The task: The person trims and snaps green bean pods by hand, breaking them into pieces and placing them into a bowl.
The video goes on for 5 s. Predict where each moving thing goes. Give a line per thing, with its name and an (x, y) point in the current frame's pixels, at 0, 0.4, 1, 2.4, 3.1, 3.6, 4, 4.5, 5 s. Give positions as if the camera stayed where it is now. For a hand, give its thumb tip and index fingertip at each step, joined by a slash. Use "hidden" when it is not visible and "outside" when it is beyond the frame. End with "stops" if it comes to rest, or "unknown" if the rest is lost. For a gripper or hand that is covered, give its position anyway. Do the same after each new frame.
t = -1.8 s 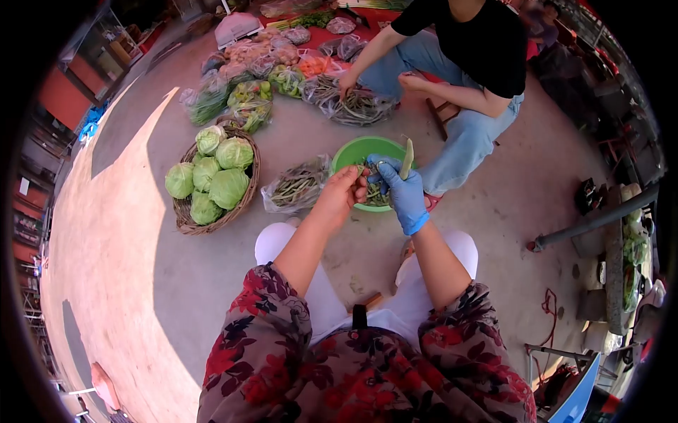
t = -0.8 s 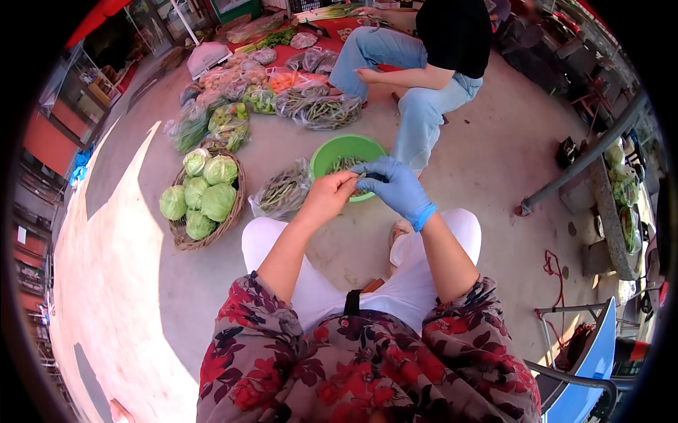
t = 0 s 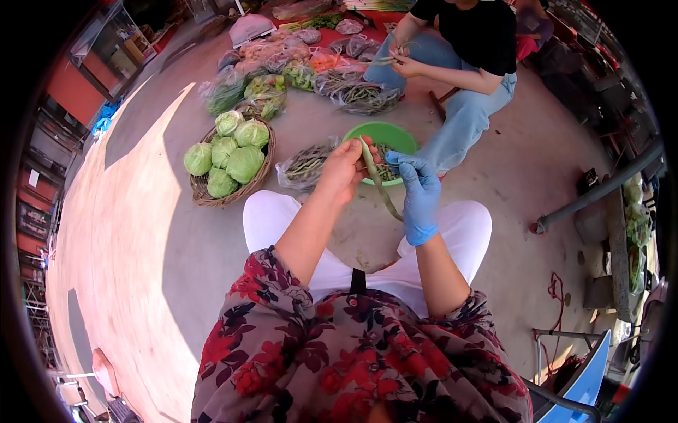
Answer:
green bean pod: (376, 180) (336, 158) (313, 157) (356, 175) (360, 180) (341, 156) (364, 168) (353, 177) (351, 171)
left hand: (359, 139)/(370, 141) (302, 128)/(310, 127) (295, 125)/(304, 119) (357, 160)/(367, 161) (359, 157)/(366, 161) (342, 151)/(343, 139) (362, 173)/(363, 149) (352, 160)/(359, 161) (348, 157)/(359, 157)
right hand: (404, 164)/(400, 162) (451, 170)/(443, 168) (390, 190)/(382, 180) (408, 139)/(402, 135) (371, 160)/(373, 155) (368, 220)/(366, 211) (376, 174)/(371, 160) (395, 146)/(388, 141) (365, 138)/(366, 131)

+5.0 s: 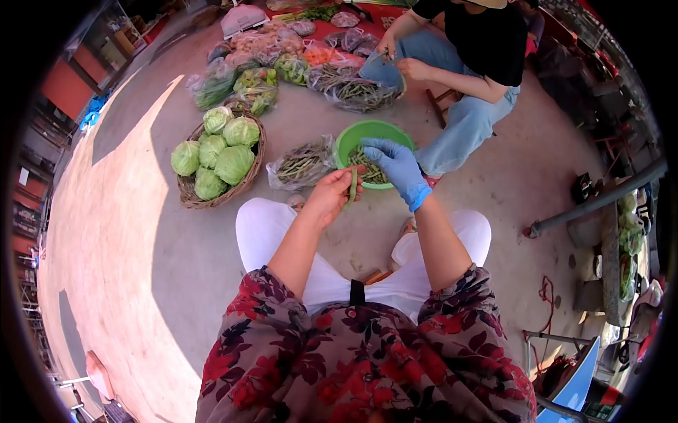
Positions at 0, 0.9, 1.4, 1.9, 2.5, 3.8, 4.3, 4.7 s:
green bean pod: (353, 185) (361, 184) (337, 169) (365, 187) (337, 174) (368, 187) (368, 205) (333, 181)
left hand: (350, 171)/(361, 170) (348, 165)/(359, 165) (317, 156)/(326, 153) (359, 181)/(363, 171) (327, 167)/(327, 165) (361, 177)/(364, 177) (364, 211)/(367, 202) (334, 175)/(336, 173)
right hand: (369, 150)/(370, 141) (370, 203)/(372, 200) (366, 247)/(372, 235) (375, 194)/(377, 189) (391, 190)/(384, 190) (378, 194)/(380, 191) (375, 201)/(378, 205) (370, 207)/(371, 213)

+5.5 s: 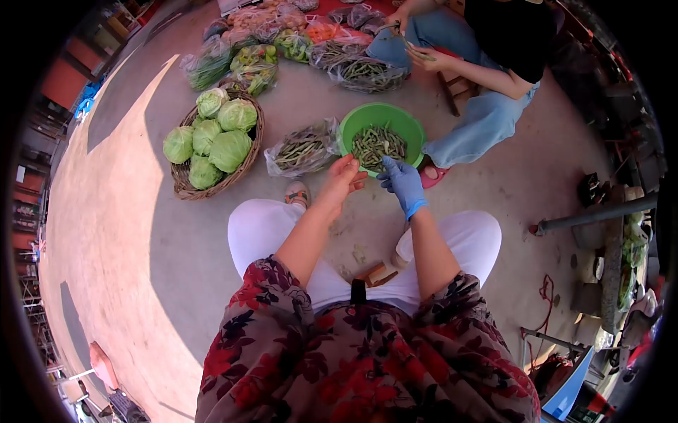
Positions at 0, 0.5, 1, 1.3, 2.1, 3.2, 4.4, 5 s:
green bean pod: hidden hidden hidden hidden (304, 159) (307, 123) (411, 202) (410, 212)
left hand: (356, 161)/(356, 161) (258, 105)/(265, 111) (281, 162)/(278, 162) (284, 170)/(274, 167) (293, 168)/(294, 165) (301, 102)/(308, 101) (423, 174)/(427, 171) (411, 217)/(404, 211)
right hand: (387, 160)/(382, 169) (320, 160)/(321, 164) (305, 170)/(307, 167) (311, 143)/(311, 142) (323, 173)/(322, 168) (329, 115)/(328, 100) (486, 249)/(490, 237) (426, 221)/(426, 209)

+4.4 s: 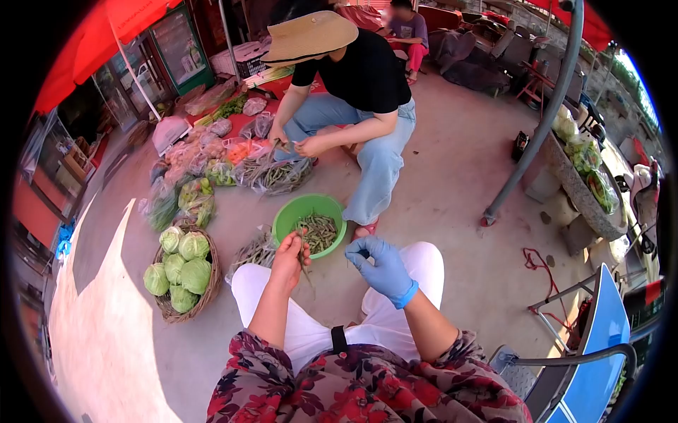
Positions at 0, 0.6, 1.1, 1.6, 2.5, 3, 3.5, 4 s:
green bean pod: (302, 259) (297, 266) (284, 266) (280, 263) (289, 250) (281, 260) (301, 262) (293, 264)
left hand: (299, 236)/(304, 232) (301, 269)/(297, 267) (281, 252)/(289, 252) (278, 246)/(282, 244) (284, 256)/(287, 251) (276, 245)/(281, 244) (299, 268)/(296, 262) (291, 258)/(297, 254)
right hand: (350, 261)/(349, 251) (308, 266)/(304, 258) (311, 229)/(304, 227) (284, 226)/(283, 221) (296, 243)/(293, 236) (294, 271)/(298, 267) (314, 265)/(311, 261) (325, 224)/(319, 221)

